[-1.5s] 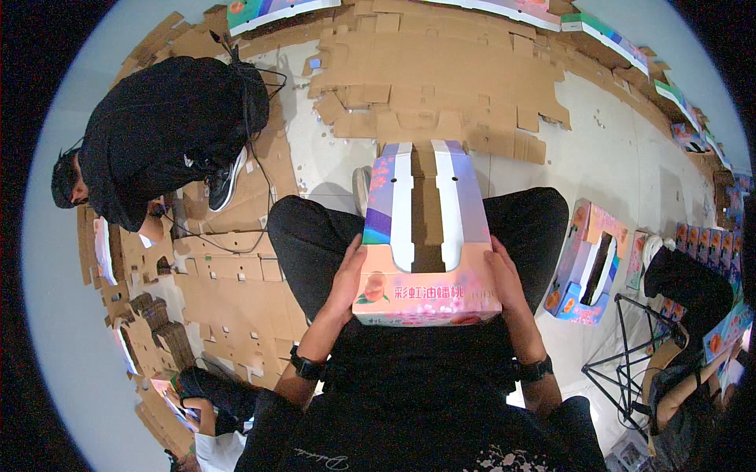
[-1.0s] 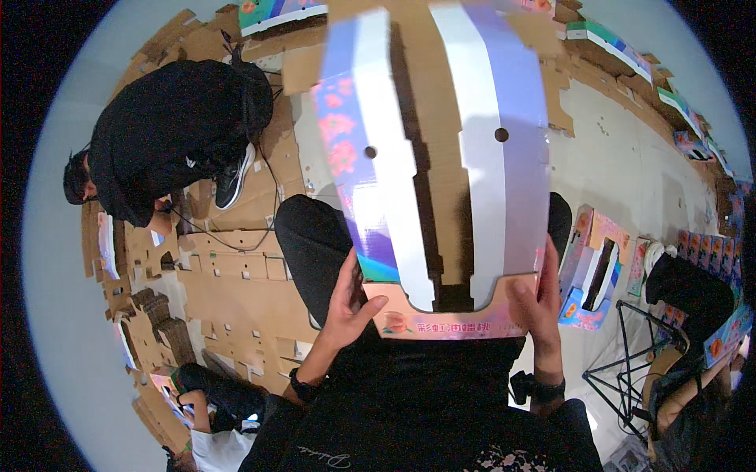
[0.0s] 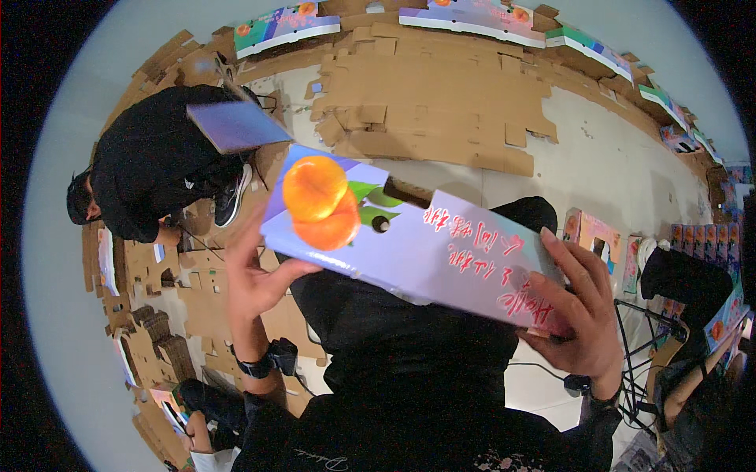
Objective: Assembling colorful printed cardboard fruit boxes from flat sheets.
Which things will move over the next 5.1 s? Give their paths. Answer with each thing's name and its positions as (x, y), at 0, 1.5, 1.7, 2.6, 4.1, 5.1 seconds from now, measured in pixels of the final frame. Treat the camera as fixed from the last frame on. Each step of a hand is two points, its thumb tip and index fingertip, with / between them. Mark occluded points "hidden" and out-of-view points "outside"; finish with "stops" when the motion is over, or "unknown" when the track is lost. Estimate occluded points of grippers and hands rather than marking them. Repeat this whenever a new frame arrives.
colorful printed cardboard fruit box: (413, 242) (430, 237) (423, 246) (420, 240) (420, 223) (421, 220)
left hand: (317, 265)/(283, 203) (373, 234)/(385, 221) (380, 261)/(389, 253) (370, 319)/(366, 294) (369, 226)/(358, 216) (366, 227)/(364, 217)
right hand: (530, 332)/(531, 278) (487, 254)/(487, 230) (473, 278)/(470, 249) (483, 320)/(483, 291) (473, 225)/(478, 210) (473, 223)/(476, 221)

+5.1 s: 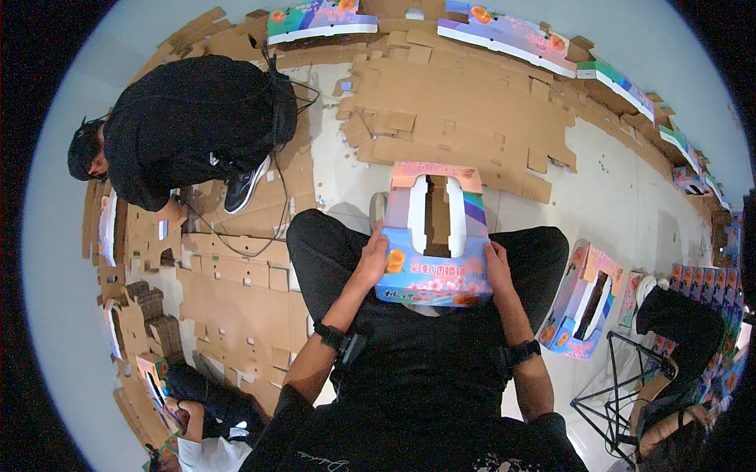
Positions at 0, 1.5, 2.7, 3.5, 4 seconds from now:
colorful printed cardboard fruit box: (435, 234) (562, 240) (615, 278) (615, 278) hidden
colorful printed cardboard fruit box sheet: (458, 130) (458, 130) (458, 130) (454, 128) (437, 175)
left hand: (381, 234)/(380, 223) (510, 342)/(510, 281) (334, 239)/(320, 215) (334, 238)/(321, 215) (368, 262)/(368, 247)
right hand: (487, 244)/(489, 241) (567, 286)/(588, 276) (548, 192)/(552, 199) (538, 182)/(543, 193) (475, 321)/(450, 328)

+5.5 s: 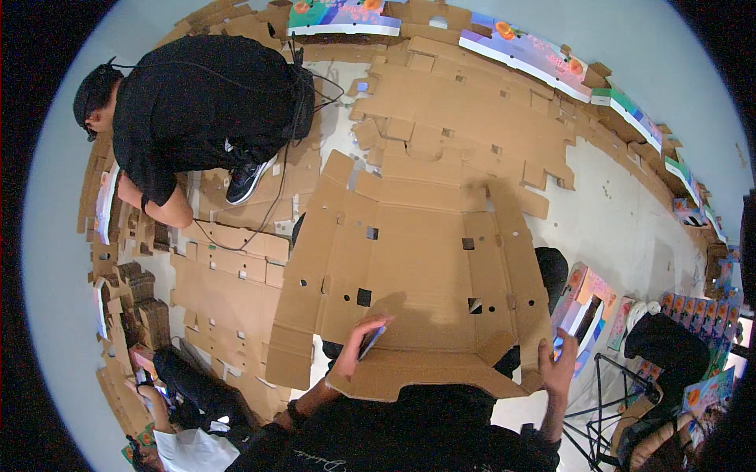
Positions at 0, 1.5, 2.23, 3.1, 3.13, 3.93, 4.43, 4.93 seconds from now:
colorful printed cardboard fruit box sheet: (416, 277) (422, 248) (441, 277) (441, 270) stops
left hand: (393, 367)/(381, 322) (360, 298)/(323, 234) (366, 336)/(406, 320) (386, 275)/(377, 253) (386, 273)/(377, 252) (382, 268)/(389, 259) (380, 269)/(387, 260) (388, 271)/(382, 250)
right hand: (547, 343)/(560, 331) (480, 319)/(513, 278) (487, 360)/(473, 328) (495, 299)/(502, 282) (495, 298)/(501, 282) (497, 295)/(492, 284) (496, 293)/(491, 281) (493, 290)/(496, 273)

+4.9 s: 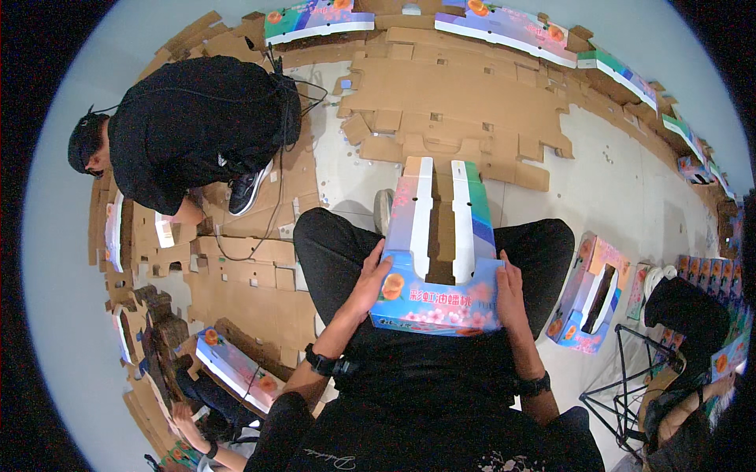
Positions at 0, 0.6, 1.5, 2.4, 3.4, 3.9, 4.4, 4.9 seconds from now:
colorful printed cardboard fruit box sheet: (438, 248) (437, 248) (440, 245) (446, 217) (433, 267) (450, 277) (459, 232) (492, 148)
left hand: (389, 260)/(382, 240) (393, 262)/(385, 242) (391, 272)/(379, 242) (377, 341)/(355, 295) (357, 280)/(294, 183) (359, 313)/(308, 243) (367, 261)/(344, 224) (354, 162)/(385, 130)
right hand: (498, 268)/(500, 251) (500, 262)/(500, 263) (501, 269)/(494, 262) (511, 339)/(517, 279) (529, 373)/(566, 302) (564, 364)/(592, 288) (591, 285)/(614, 221) (501, 298)/(572, 224)

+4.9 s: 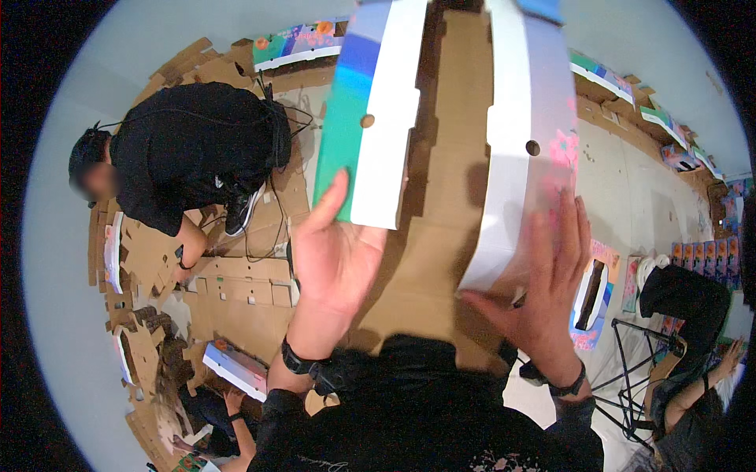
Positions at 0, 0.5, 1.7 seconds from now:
colorful printed cardboard fruit box sheet: (449, 153) (436, 226) (423, 250)
left hand: (332, 175)/(357, 146) (397, 232)/(401, 218) (388, 319)/(364, 278)
right hand: (477, 291)/(529, 211) (479, 248)/(490, 220) (468, 318)/(497, 271)

